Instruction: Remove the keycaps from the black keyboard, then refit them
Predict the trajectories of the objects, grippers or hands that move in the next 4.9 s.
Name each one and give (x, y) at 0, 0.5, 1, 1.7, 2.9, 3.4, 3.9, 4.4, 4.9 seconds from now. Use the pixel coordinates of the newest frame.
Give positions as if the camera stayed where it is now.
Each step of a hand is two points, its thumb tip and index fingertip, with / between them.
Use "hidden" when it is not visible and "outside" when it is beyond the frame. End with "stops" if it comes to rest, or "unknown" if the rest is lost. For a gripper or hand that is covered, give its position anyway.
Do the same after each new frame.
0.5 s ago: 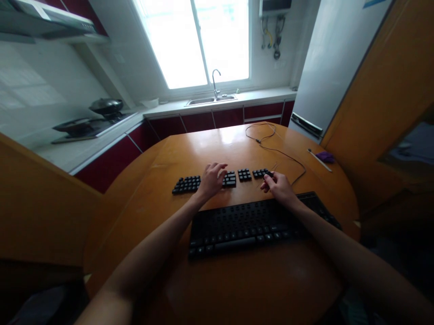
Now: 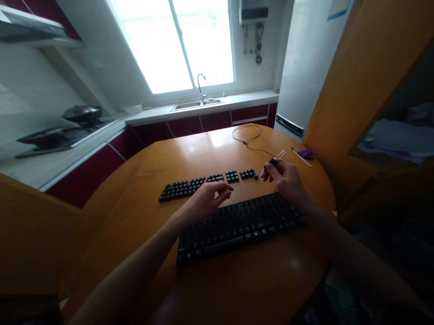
wire keycap puller with black handle: (275, 161) (305, 183) (297, 192) (294, 186) (298, 172) (301, 174) (304, 174) (306, 188) (302, 186)
black keycap: hidden hidden hidden hidden (289, 186) (247, 181) stops
left hand: (230, 193)/(233, 193) (262, 215)/(266, 216) (292, 214)/(289, 208) (297, 211)/(290, 207) (289, 192)/(287, 186) (248, 182)/(247, 180) (246, 182)/(245, 175) (273, 194)/(274, 189) (302, 212)/(294, 206)
right hand: (265, 164)/(265, 174) (298, 191)/(297, 195) (295, 200)/(290, 202) (290, 194)/(293, 199) (293, 177)/(293, 184) (294, 176)/(292, 186) (297, 176)/(294, 186) (300, 194)/(299, 198) (298, 193)/(300, 198)

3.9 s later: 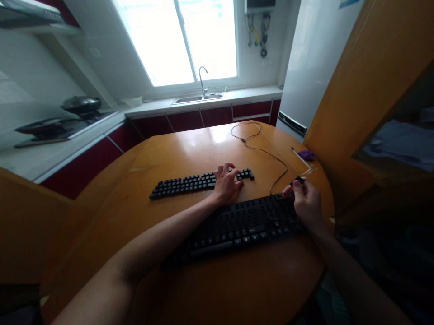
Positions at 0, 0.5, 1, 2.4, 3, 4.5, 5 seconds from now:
wire keycap puller with black handle: (302, 178) (303, 192) (299, 190) (297, 184) (297, 185) (327, 188) (308, 196)
black keycap: hidden hidden hidden (285, 197) (262, 187) (244, 180) (244, 180)
left hand: (242, 182)/(241, 175) (268, 198)/(269, 192) (298, 218)/(290, 211) (280, 206)/(282, 200) (262, 188)/(261, 185) (245, 181)/(243, 171) (261, 185)/(263, 179)
right hand: (295, 180)/(291, 190) (297, 199)/(296, 202) (295, 198)/(296, 203) (289, 188)/(289, 195) (288, 189)/(287, 198) (316, 191)/(312, 198) (302, 202)/(300, 205)

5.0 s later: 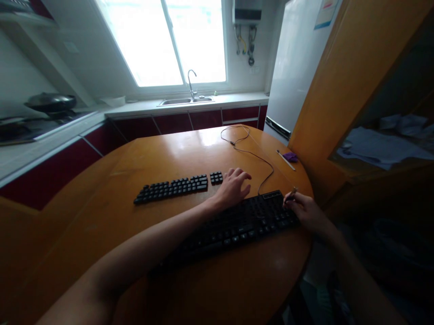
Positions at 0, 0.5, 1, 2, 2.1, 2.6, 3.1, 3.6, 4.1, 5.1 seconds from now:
wire keycap puller with black handle: (292, 195) (292, 191) (286, 185) (271, 186) (270, 186) (274, 185) (274, 185) (274, 185) (273, 186) (207, 192)
black keycap: hidden hidden (276, 196) (264, 199) (263, 199) (238, 185) (238, 182) hidden hidden hidden
left hand: (249, 186)/(251, 181) (288, 215)/(281, 210) (274, 204)/(276, 197) (262, 208)/(266, 201) (263, 209)/(265, 203) (240, 186)/(240, 184) (239, 185)/(238, 180) (239, 182)/(238, 173) (239, 180)/(235, 166) (158, 228)/(161, 226)
right hand: (286, 201)/(285, 203) (287, 193)/(289, 201) (279, 190)/(279, 194) (266, 192)/(266, 198) (265, 192)/(266, 198) (268, 187)/(268, 196) (268, 188)/(268, 197) (267, 188)/(267, 196) (266, 188)/(267, 197) (199, 201)/(203, 207)

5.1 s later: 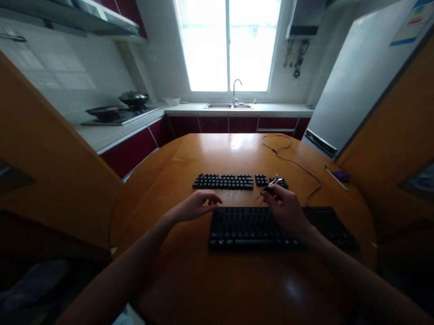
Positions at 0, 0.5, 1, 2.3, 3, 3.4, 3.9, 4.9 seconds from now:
wire keycap puller with black handle: (271, 186) (245, 207) (245, 206) (246, 205) (246, 206) (239, 213) (232, 213) (253, 198)
black keycap: (213, 243) (215, 243) (216, 243) (194, 190) stops
black keycap: (221, 243) (221, 243) (221, 243) (221, 243) (221, 243) (221, 243) (228, 231) (240, 212)
left hand: (221, 207)/(220, 207) (219, 248)/(217, 237) (221, 237)/(222, 238) (196, 191)/(192, 181) (197, 192)/(192, 180) (212, 206)/(214, 201) (232, 244)/(225, 235) (240, 219)/(240, 212)
right hand: (263, 193)/(264, 199) (237, 215)/(240, 221) (238, 212)/(241, 220) (239, 212)/(242, 220) (239, 212)/(242, 221) (234, 221)/(236, 227) (229, 224)/(230, 229) (246, 202)/(245, 211)

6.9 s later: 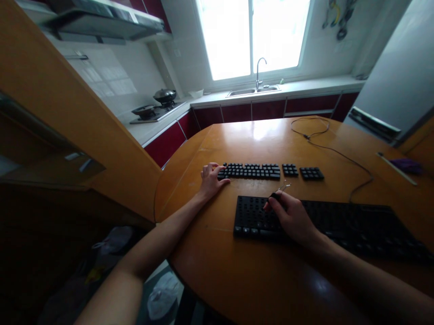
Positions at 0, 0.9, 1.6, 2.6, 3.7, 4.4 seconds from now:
wire keycap puller with black handle: (277, 193) (261, 203) (274, 193) (278, 192) (280, 191) (268, 205)
black keycap: hidden hidden (266, 207) (235, 178) stops
left hand: (229, 180)/(225, 169) (265, 234)/(262, 222) (263, 216)/(262, 207) (237, 179)/(236, 176) (233, 180)/(230, 171) (255, 205)/(258, 200)
right hand: (270, 199)/(269, 208) (258, 213)/(258, 218) (267, 200)/(264, 202) (269, 197)/(267, 203) (272, 196)/(271, 203) (267, 216)/(268, 221)

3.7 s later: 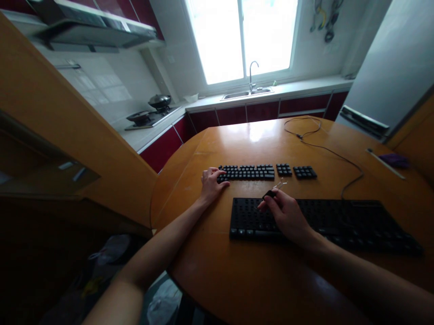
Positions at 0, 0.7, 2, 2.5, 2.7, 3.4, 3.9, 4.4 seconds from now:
wire keycap puller with black handle: (273, 191) (262, 206) (274, 195) stops
black keycap: hidden hidden (263, 203) (253, 203) (236, 182) (230, 181) (233, 182) (229, 182)
left hand: (229, 182)/(225, 173) (249, 206)/(252, 201) (259, 213)/(263, 207) (252, 205)/(253, 198) (237, 184)/(236, 181) (231, 184)/(230, 176) (233, 184)/(232, 181) (232, 185)/(229, 174)
right hand: (265, 197)/(265, 203) (261, 216)/(263, 221) (267, 201)/(265, 205) (268, 201)/(268, 208) stops

